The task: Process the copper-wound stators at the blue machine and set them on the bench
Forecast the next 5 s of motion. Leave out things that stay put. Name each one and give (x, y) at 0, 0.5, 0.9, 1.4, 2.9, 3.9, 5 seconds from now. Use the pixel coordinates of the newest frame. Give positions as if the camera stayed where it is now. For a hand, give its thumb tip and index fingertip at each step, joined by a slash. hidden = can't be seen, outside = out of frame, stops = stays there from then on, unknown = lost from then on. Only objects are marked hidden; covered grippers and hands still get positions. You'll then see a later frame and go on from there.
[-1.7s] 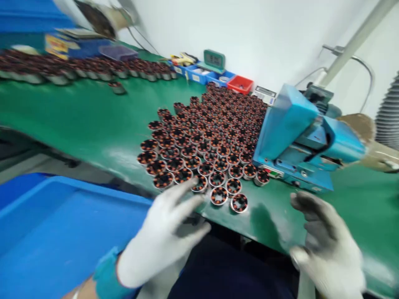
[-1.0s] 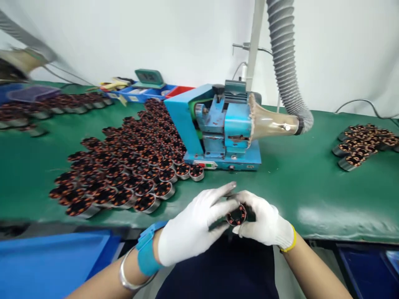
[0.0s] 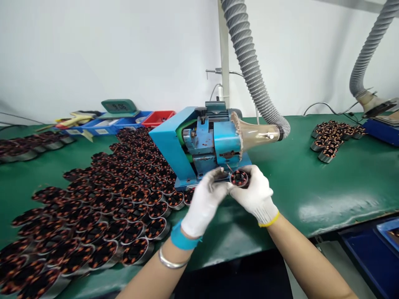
copper-wound stator: (239, 179) (228, 163) (229, 163) (230, 179) (227, 186) (228, 181) (227, 163)
left hand: (229, 181)/(223, 170) (234, 167)/(228, 164) (235, 169)/(229, 163) (234, 186)/(228, 167) (229, 193)/(228, 174) (238, 185)/(224, 172) (236, 169)/(229, 159)
right hand: (229, 187)/(240, 174) (222, 167)/(232, 158) (223, 166)/(232, 158) (217, 182)/(226, 170) (260, 151)/(255, 164) (238, 161)/(238, 164) (222, 166)/(225, 160)

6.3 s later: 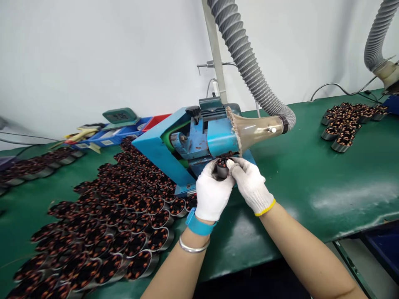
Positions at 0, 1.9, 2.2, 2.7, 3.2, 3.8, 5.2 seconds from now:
copper-wound stator: (223, 166) outside outside outside outside hidden hidden
copper-wound stator: (141, 265) (141, 265) (145, 264) (212, 211) (227, 179) (228, 166) (222, 183)
right hand: (228, 161)/(223, 160) (217, 204)/(211, 192) (203, 234)/(199, 219) unknown

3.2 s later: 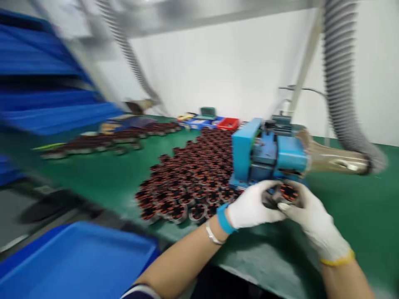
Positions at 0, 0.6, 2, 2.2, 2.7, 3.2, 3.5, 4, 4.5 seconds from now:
copper-wound stator: (286, 195) (289, 183) (278, 196) (280, 197) (278, 206) (278, 201) (285, 190) (291, 182) (292, 181)
left hand: (289, 219)/(289, 187) (292, 196)/(286, 176) (281, 207)/(279, 184) (279, 206)/(280, 185) (268, 213)/(285, 199) (280, 209)/(278, 190) (294, 200)/(282, 180) (298, 194)/(291, 180) (297, 191)/(290, 177)
right hand: (280, 204)/(282, 187) (282, 185)/(287, 179) (325, 184)/(316, 197) (299, 192)/(298, 201) (292, 197)/(295, 208) (311, 186)/(306, 193) (281, 195)/(287, 183) (288, 186)/(286, 178) (291, 184)/(287, 177)

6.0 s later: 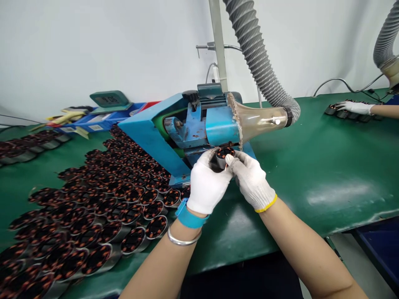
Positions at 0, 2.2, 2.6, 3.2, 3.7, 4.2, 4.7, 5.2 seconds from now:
copper-wound stator: (223, 156) outside outside outside hidden hidden hidden hidden
copper-wound stator: hidden (40, 292) outside (195, 209) (226, 157) (226, 169) (223, 175) (211, 174)
left hand: (235, 159)/(228, 150) outside (70, 276)/(27, 287) (199, 220)/(180, 196) (232, 164)/(224, 150) (231, 176)/(220, 156) (231, 180)/(217, 166) (226, 173)/(208, 163)

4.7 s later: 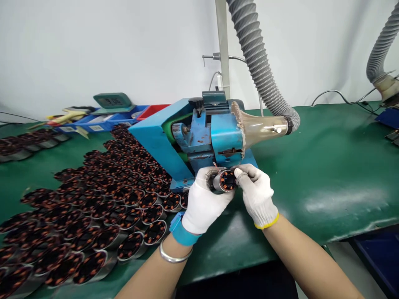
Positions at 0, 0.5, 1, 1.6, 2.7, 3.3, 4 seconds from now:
copper-wound stator: (226, 181) (214, 180) (222, 176) (226, 163) (227, 180) (222, 183) (223, 164)
left hand: (233, 185)/(219, 172) (228, 178)/(211, 168) (231, 181)/(223, 164) (238, 169)/(231, 159) (239, 187)/(231, 169) (236, 184)/(223, 174) (237, 168)/(225, 159)
right hand: (236, 171)/(231, 174) (246, 163)/(244, 166) (221, 180)/(224, 166) (233, 162)/(229, 156) (230, 175)/(230, 169) (242, 163)/(240, 166) (231, 162)/(226, 156)

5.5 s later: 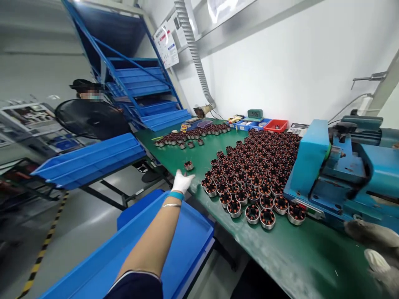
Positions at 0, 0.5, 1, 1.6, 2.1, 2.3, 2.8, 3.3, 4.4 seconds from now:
copper-wound stator: (189, 166) (189, 148) stops
copper-wound stator: (210, 189) (205, 185) (204, 179) (193, 183) (335, 241) (348, 243) (371, 226) (385, 213) outside
left hand: (196, 171)/(193, 169) (208, 189)/(210, 183) (205, 187)/(205, 183) (201, 181)/(199, 178) (328, 249)/(346, 245) (356, 232)/(351, 215) outside/(371, 207) outside/(395, 209) outside

